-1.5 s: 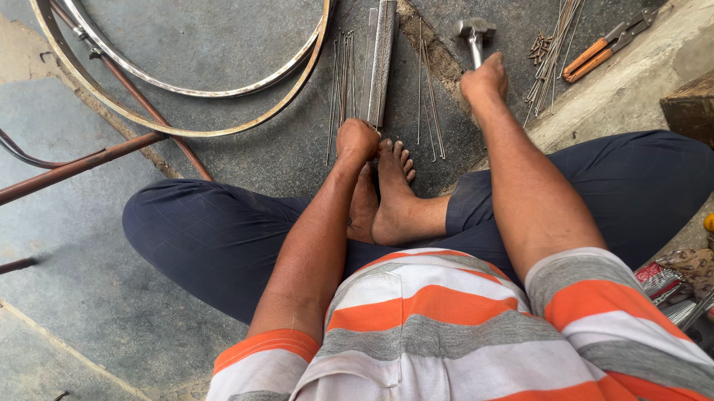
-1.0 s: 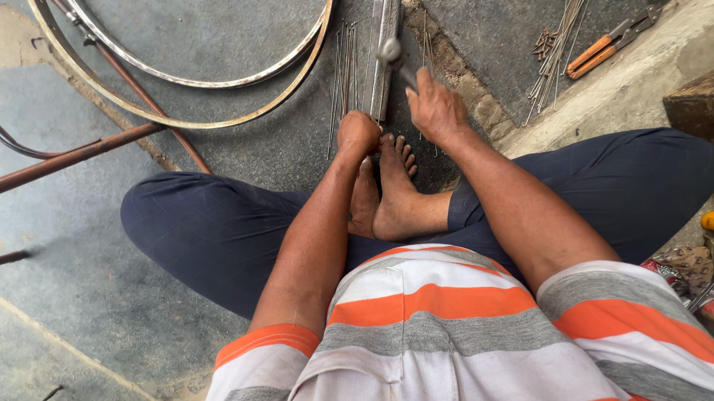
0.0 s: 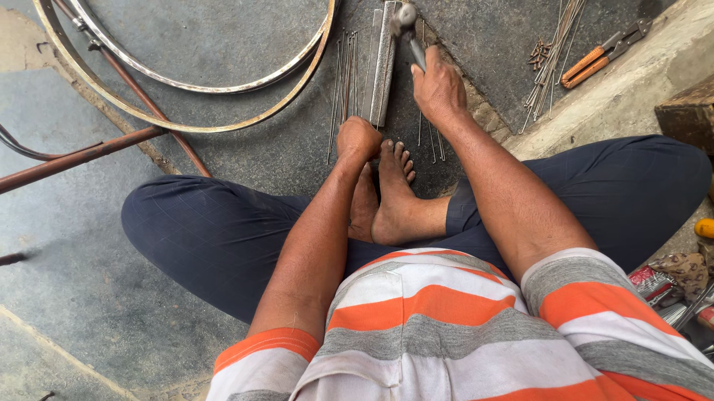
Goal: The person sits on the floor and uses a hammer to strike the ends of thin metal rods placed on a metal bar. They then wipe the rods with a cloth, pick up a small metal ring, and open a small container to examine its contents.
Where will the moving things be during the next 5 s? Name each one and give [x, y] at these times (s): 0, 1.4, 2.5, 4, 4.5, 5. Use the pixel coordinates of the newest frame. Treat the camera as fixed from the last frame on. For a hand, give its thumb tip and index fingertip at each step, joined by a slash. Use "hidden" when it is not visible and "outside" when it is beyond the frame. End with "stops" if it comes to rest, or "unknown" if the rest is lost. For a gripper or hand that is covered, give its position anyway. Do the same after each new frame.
steel hammer: [418, 53] [411, 72] [424, 55] [415, 59] [410, 70] [452, 69]
left hand: [375, 142]/[368, 138] [373, 132]/[361, 128] [373, 135]/[360, 128] [376, 134]/[360, 125] [376, 133]/[365, 129] [388, 129]/[384, 130]
right hand: [415, 68]/[427, 62] [412, 87]/[424, 83] [417, 72]/[428, 73] [411, 73]/[422, 68] [412, 85]/[422, 81] [443, 80]/[448, 82]

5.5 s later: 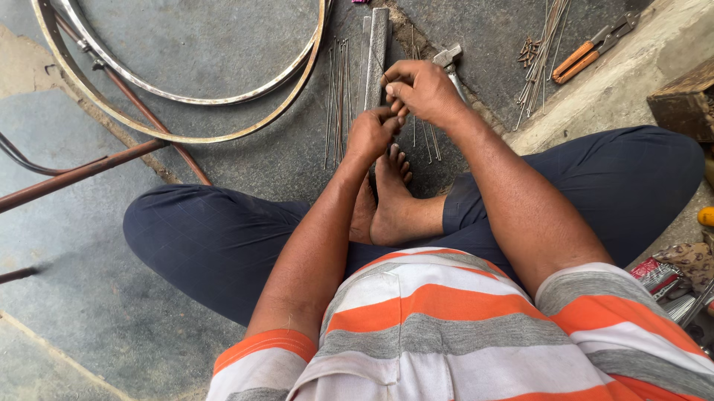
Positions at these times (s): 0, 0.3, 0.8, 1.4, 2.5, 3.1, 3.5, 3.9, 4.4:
steel hammer: [455, 81] [455, 81] [455, 81] [453, 79] [404, 80] [409, 55] [404, 56] [404, 70] [461, 78]
thin metal spoke: [385, 87] [411, 88] [375, 76] [373, 73] [375, 76] [375, 76] [373, 76] [374, 77] [348, 93]
left hand: [399, 118]/[398, 120] [393, 133]/[394, 139] [377, 140]/[385, 144] [375, 140]/[382, 146] [380, 144]/[368, 144] [379, 146]/[369, 147] [380, 151]/[373, 151] [378, 153]/[371, 158] [350, 148]/[346, 146]
right hand: [392, 87]/[387, 81] [417, 79]/[414, 80] [422, 75]/[420, 49] [457, 98]/[465, 83] [403, 89]/[414, 86] [410, 66]/[419, 65] [406, 68]/[416, 65] [401, 80]/[411, 78] [450, 82]/[452, 85]

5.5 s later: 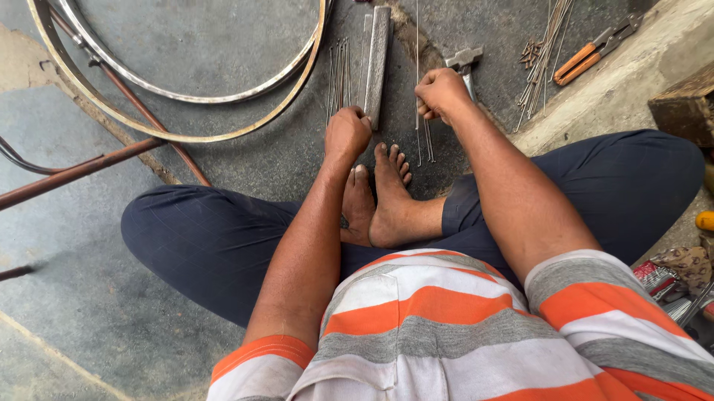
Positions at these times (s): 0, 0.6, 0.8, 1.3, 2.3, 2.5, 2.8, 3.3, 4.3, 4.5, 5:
steel hammer: [469, 85] [469, 85] [470, 71] stops
thin metal spoke: [417, 67] [370, 72] [372, 66] [372, 61] [392, 71] [381, 74] [353, 69] [335, 79] hidden hidden hidden
thin metal spoke: hidden hidden hidden [419, 119] [419, 119] [419, 119] [419, 119] [423, 101] [406, 73] [400, 73] [395, 72]
left hand: [368, 116]/[363, 118] [373, 133]/[370, 138] [374, 132]/[371, 136] [373, 126]/[372, 130] [392, 120]/[389, 116] [365, 90]/[374, 100] [351, 99]/[353, 99] [335, 117]/[327, 113] [397, 119]/[397, 122] [392, 119]/[393, 121] [390, 114]/[394, 117]
right hand: [417, 93]/[419, 94] [406, 93]/[414, 97] [456, 82]/[469, 70] [472, 88]/[485, 76] [387, 68]/[382, 67] [385, 68]/[378, 65] [387, 56]/[374, 29] [420, 101]/[440, 97] [406, 68]/[407, 69] [400, 68]/[402, 71] [394, 63]/[399, 66]

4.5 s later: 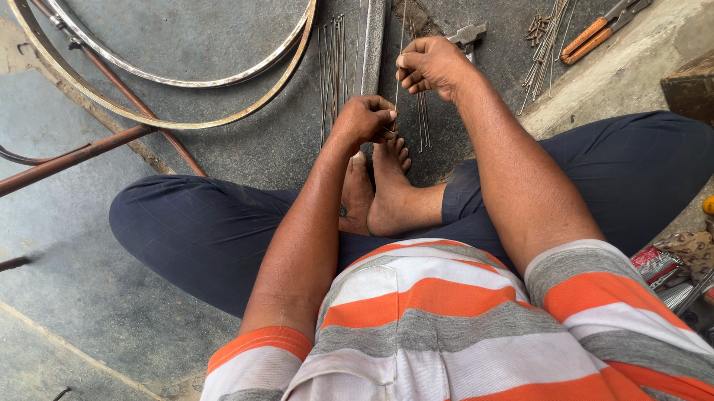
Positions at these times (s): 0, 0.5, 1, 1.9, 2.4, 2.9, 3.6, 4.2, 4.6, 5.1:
steel hammer: [471, 56] [471, 56] [471, 56] [471, 56] [471, 56] [471, 56] [471, 56] [471, 56] [477, 56] [463, 40]
thin metal spoke: [399, 65] [394, 63] [393, 64] [324, 65] hidden hidden hidden hidden hidden hidden
thin metal spoke: hidden hidden hidden [419, 98] [419, 98] [417, 96] [406, 73] [394, 64] [377, 56] [380, 53]
left hand: [392, 112]/[393, 114] [389, 106]/[393, 110] [389, 109]/[393, 110] [330, 105]/[326, 104] [330, 110]/[322, 108] [337, 108]/[334, 108] [377, 101]/[375, 105] [392, 114]/[391, 115] [376, 119]/[375, 120] [378, 122]/[375, 123]
right hand: [399, 59]/[401, 62] [394, 53]/[398, 57] [389, 55]/[392, 57] [425, 52]/[428, 47] [420, 102]/[428, 98] [417, 101]/[424, 95] [409, 71]/[410, 71] [391, 59]/[395, 61] [468, 74]/[494, 48] [455, 55]/[465, 51]

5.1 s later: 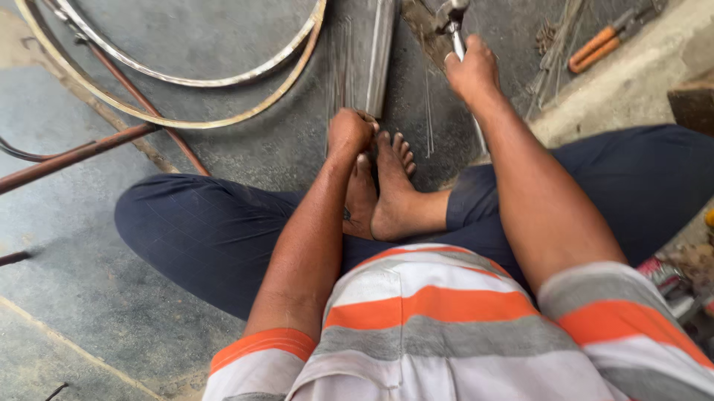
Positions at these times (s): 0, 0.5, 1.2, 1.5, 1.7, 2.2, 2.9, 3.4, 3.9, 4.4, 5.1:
steel hammer: [459, 47] [404, 72] [404, 50] [404, 57] [406, 59] [415, 76] [432, 72] [408, 88] [476, 74] [477, 61] [461, 52]
thin metal spoke: [378, 58] [372, 60] [372, 59] [370, 59] [373, 59] [372, 59] [373, 60] [376, 61] [392, 66] [374, 62] [378, 61]
left hand: [377, 126]/[373, 126] [374, 127]/[373, 129] [375, 130]/[372, 130] [374, 130]/[372, 131] [373, 129]/[372, 131] [376, 125]/[371, 125] [375, 129]/[370, 129] [377, 130]/[372, 132] [395, 120]/[398, 121] [378, 123]/[376, 127] [375, 133]/[369, 129]
right hand: [452, 59]/[462, 55] [407, 84]/[414, 77] [407, 63]/[417, 52] [406, 70]/[416, 60] [411, 73]/[418, 66] [417, 86]/[425, 85] [430, 81]/[437, 81] [403, 95]/[413, 85] [476, 68]/[484, 52] [436, 81]/[447, 62] [456, 66]/[464, 60]

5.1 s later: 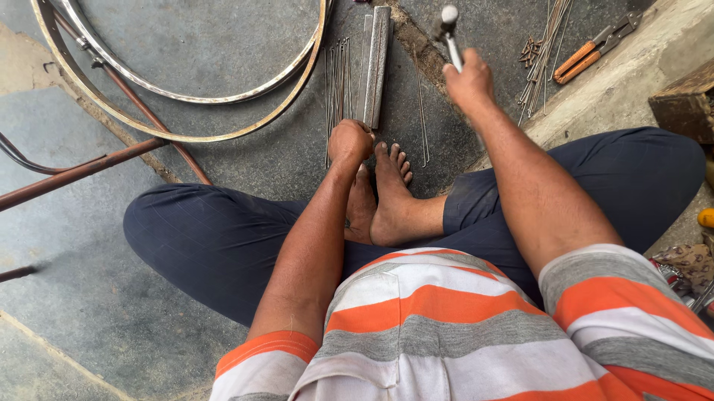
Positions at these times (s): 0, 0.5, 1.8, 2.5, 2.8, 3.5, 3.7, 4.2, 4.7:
steel hammer: [455, 56] [401, 63] [466, 80] stops
thin metal spoke: [373, 67] [372, 68] [389, 69] [339, 76] hidden hidden hidden hidden hidden
thin metal spoke: [423, 116] [423, 116] [423, 116] [423, 116] [423, 116] [415, 114] [416, 114] [416, 111] [395, 81]
left hand: [372, 138]/[366, 134] [372, 137]/[367, 135] [393, 122]/[394, 120] [345, 116]/[342, 115] [327, 122]/[320, 109] [348, 118]/[346, 118] [350, 118]/[347, 119] [353, 121]/[351, 121] [385, 126]/[380, 128]
right hand: [451, 70]/[459, 64] [399, 77]/[409, 75] [410, 83]/[411, 75] [429, 76]/[432, 67] [416, 119]/[432, 117] [416, 119]/[425, 118] [417, 117]/[425, 116] [413, 123]/[424, 122] [398, 88]/[400, 88]

